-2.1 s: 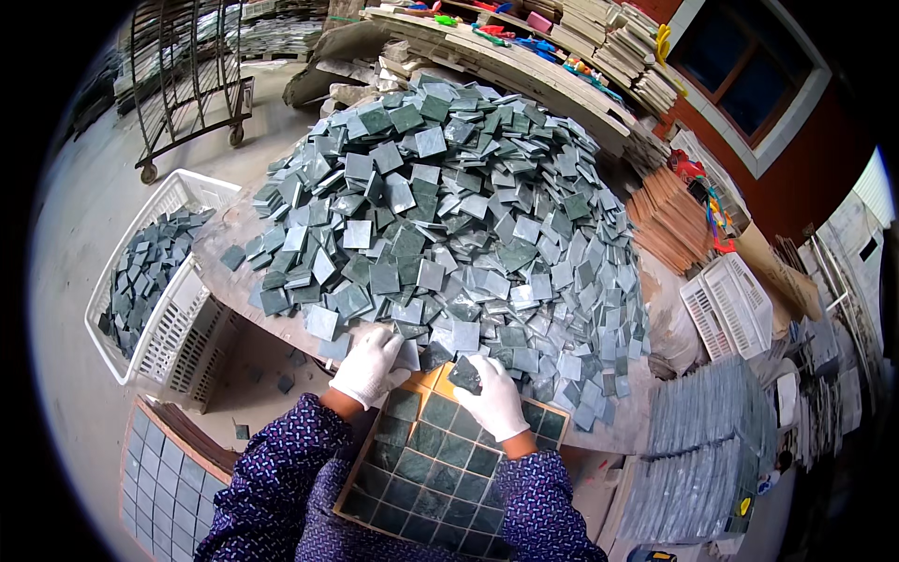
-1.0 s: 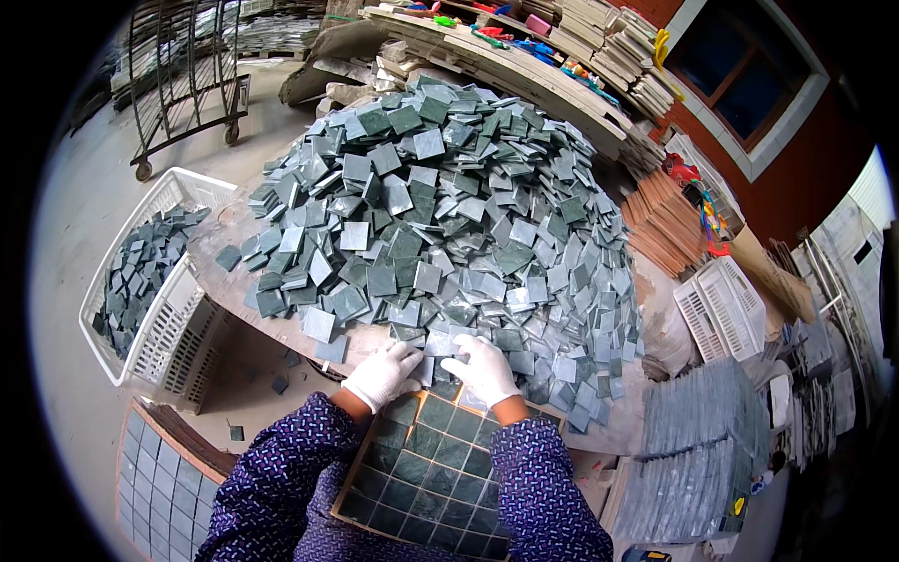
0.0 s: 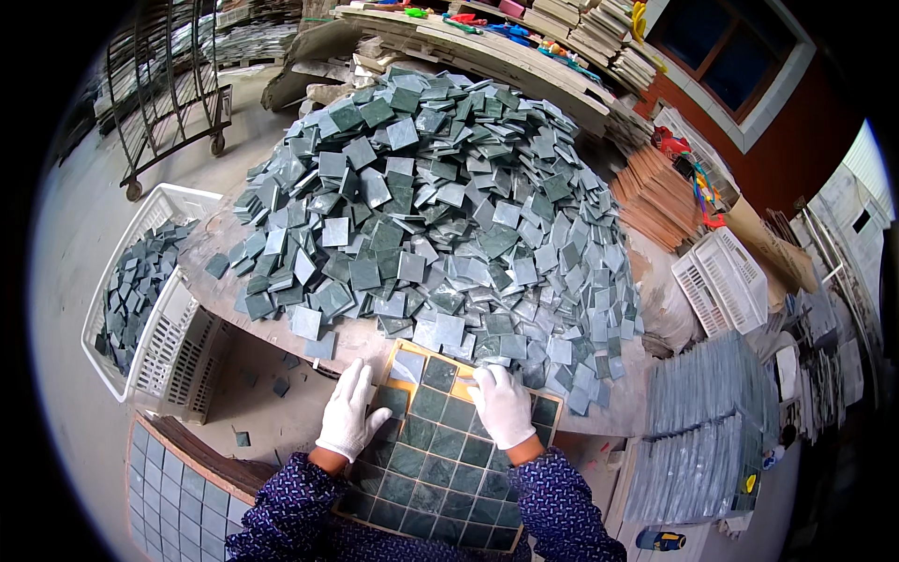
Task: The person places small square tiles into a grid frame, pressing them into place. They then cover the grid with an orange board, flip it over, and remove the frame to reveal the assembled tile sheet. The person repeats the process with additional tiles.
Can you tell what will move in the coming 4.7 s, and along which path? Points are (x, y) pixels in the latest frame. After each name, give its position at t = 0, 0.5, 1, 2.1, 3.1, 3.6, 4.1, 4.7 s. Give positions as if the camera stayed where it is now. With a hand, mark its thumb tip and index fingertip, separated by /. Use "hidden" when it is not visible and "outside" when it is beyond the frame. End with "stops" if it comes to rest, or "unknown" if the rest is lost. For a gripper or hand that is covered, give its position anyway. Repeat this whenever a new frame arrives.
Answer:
gray-backed square tile: (407, 367) (407, 367) (416, 347) (412, 358) (339, 380) (302, 390) hidden hidden
left hand: (386, 413)/(367, 367) (399, 428)/(381, 382) (412, 446)/(379, 396) (431, 431)/(421, 376) (411, 369)/(415, 340) (285, 385)/(287, 381) (111, 309)/(125, 308) (435, 406)/(440, 362)
right hand: (466, 393)/(477, 378) (453, 393)/(466, 380) (429, 343)/(425, 335) (436, 446)/(449, 409) (481, 335)/(477, 319) (429, 353)/(427, 331) (451, 392)/(462, 361) (403, 471)/(413, 429)

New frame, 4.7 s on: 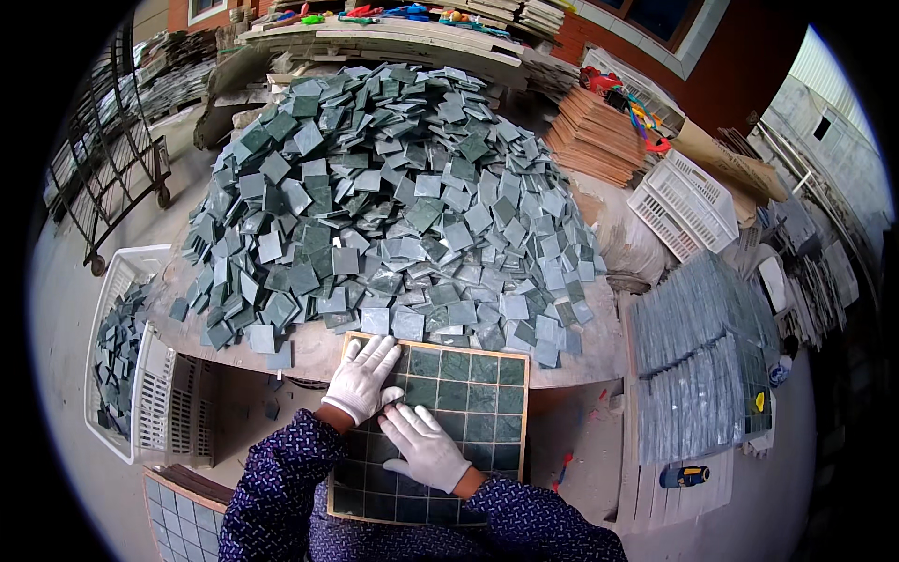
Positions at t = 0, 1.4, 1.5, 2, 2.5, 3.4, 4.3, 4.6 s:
green square tile: (455, 365) (260, 354) (154, 334) hidden hidden hidden hidden hidden
left hand: (401, 392)/(395, 347) (258, 355)/(252, 339) (153, 333)/(146, 319) (199, 397)/(192, 381) (447, 481)/(448, 452) (311, 476)/(297, 453) (340, 493)/(326, 464) (387, 471)/(362, 427)
right hand: (386, 463)/(385, 418) (474, 327)/(475, 297) (479, 322)/(475, 299) (443, 350)/(444, 339) (422, 370)/(431, 350) (493, 427)/(521, 389) (419, 511)/(419, 469) (530, 485)/(552, 464)

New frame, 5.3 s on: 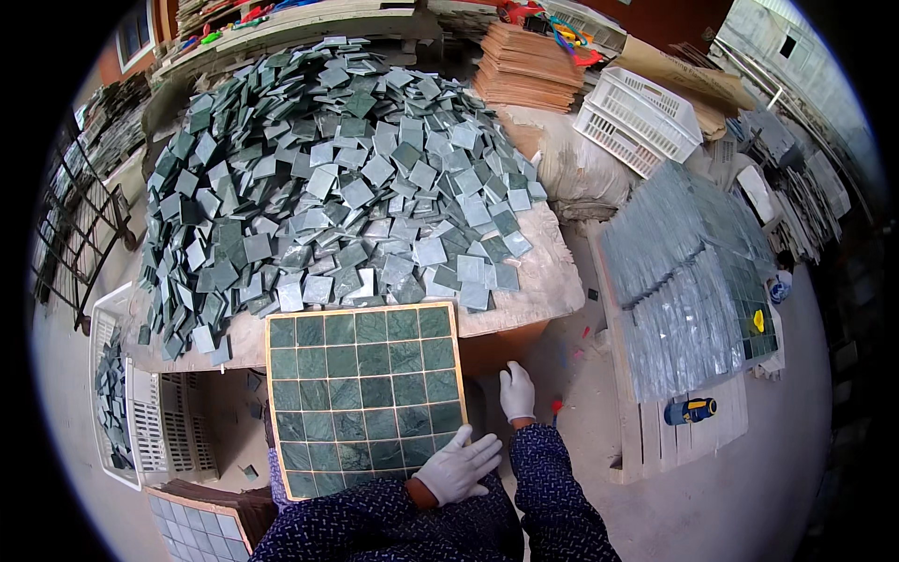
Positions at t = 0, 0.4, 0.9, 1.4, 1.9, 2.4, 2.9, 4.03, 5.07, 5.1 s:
orange board: hidden hidden hidden (506, 359) (538, 392) (621, 388) (625, 378) (564, 237) stops
green square tile: (374, 360) (374, 360) (374, 360) (374, 360) (374, 360) (374, 360) (369, 361) (262, 367) (188, 351) (195, 353)
left hand: (487, 492)/(495, 458) (499, 485)/(491, 461) (484, 491)/(491, 466) (264, 455)/(256, 440) (295, 454)/(288, 435) (414, 479)/(416, 456) (383, 365)/(383, 347) (303, 374)/(305, 370) (223, 358)/(228, 344) (229, 361)/(236, 345)
right hand: (501, 372)/(509, 362) (494, 350)/(494, 335) (503, 355)/(501, 338) (518, 350)/(520, 349) (565, 399)/(574, 394) (682, 432)/(689, 414) (724, 398)/(733, 387) (662, 227)/(662, 224) stops

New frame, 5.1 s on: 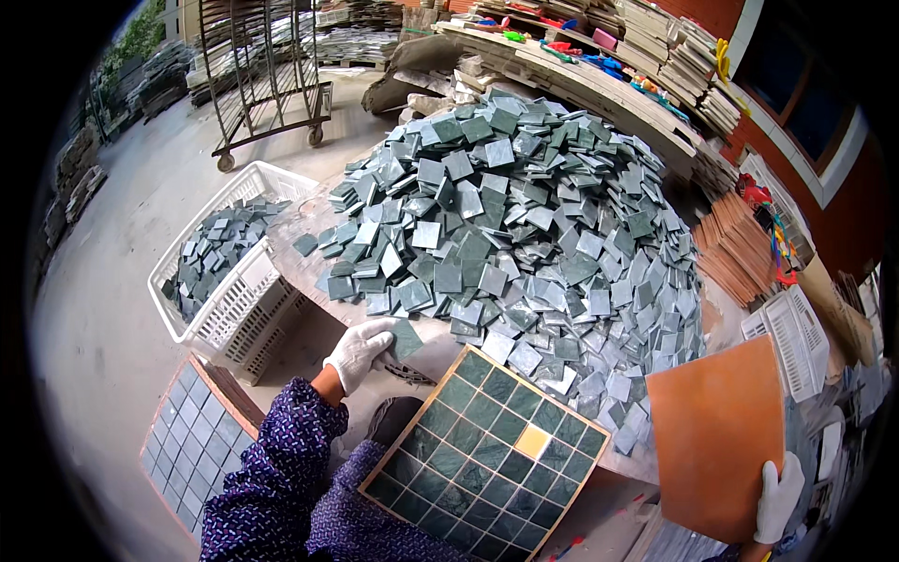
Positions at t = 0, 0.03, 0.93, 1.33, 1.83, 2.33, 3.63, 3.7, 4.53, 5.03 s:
green square tile: (405, 339) (419, 352) (510, 414) (554, 441) stops
dark green square tile: hidden hidden hidden hidden hidden hidden (510, 408) (510, 411) (479, 483) (479, 483)
left hand: (391, 340)/(401, 330) (397, 349)/(410, 338) (524, 467)/(548, 427) (519, 542)/(555, 503) (485, 435)/(492, 388) (542, 342)/(543, 332) (474, 411)/(480, 397) (475, 417)/(480, 403) (480, 431)/(490, 393) (281, 253)/(265, 208)
right hand: (774, 465)/(776, 464) (773, 465)/(776, 463) (770, 458)/(775, 456) (770, 459)/(777, 457) (761, 463)/(770, 461) (766, 457)/(777, 455) (764, 461)/(776, 459) (764, 461)/(776, 459) (765, 456)/(776, 451) (769, 450)/(780, 445)

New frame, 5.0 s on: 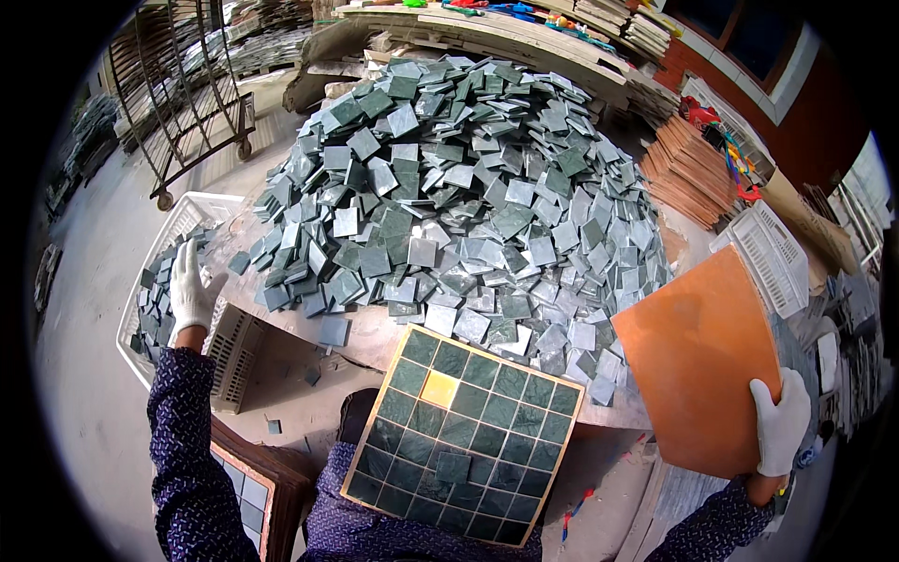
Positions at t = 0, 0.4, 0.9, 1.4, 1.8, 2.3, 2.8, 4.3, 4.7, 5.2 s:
orange board: (700, 361) (703, 367) (707, 361) (704, 363) (703, 363) (702, 365) (700, 369) (728, 371) (527, 401) (454, 383)
dark green square tile: (452, 466) (452, 466) (452, 466) (452, 466) (452, 466) (452, 466) (465, 482) hidden hidden hidden
dark gray square tile: hidden hidden (508, 301) (491, 291) (440, 391) (438, 390) (438, 390) (438, 390) hidden hidden
left hand: (216, 277)/(190, 238) (474, 337)/(479, 312) (480, 304)/(481, 293) (482, 275)/(485, 279) (441, 384)/(448, 369) (445, 482)/(452, 432) (454, 496)/(461, 462) (397, 452)/(385, 413) (384, 445)/(413, 419) (316, 430)/(331, 407)
right hand: (763, 386)/(774, 378) (763, 390)/(777, 388) (760, 388)/(775, 385) (757, 388)/(772, 386) (763, 388)/(777, 384) (761, 391)/(775, 386) (760, 391)/(773, 389) (810, 460)/(795, 440) (641, 436)/(622, 419) (559, 447)/(554, 442)

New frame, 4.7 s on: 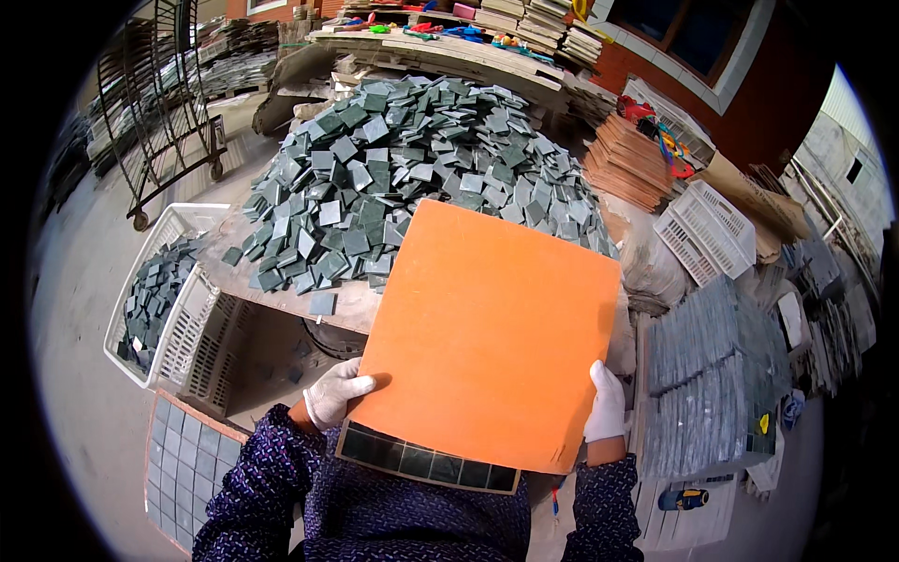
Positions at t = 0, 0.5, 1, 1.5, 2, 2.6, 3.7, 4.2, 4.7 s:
orange board: (492, 334) (429, 327) (414, 320) (399, 311) (398, 304) (398, 317) stops
green square tile: hidden hidden hidden hidden hidden (532, 298) (458, 414) (456, 415) hidden
left hand: (375, 379)/(397, 364) (313, 377)/(324, 364) (298, 358)/(320, 354) (316, 356)/(335, 346) (336, 370)/(355, 357) (327, 381)/(341, 360) (300, 348)/(326, 343) stops
right hand: (599, 361)/(580, 353) (527, 379)/(523, 378) (468, 418)/(471, 408) (456, 424)/(464, 409) (241, 351)/(234, 301) (525, 306)/(544, 297) (458, 423)/(464, 407) (474, 408)/(474, 408) (414, 437)/(415, 430)

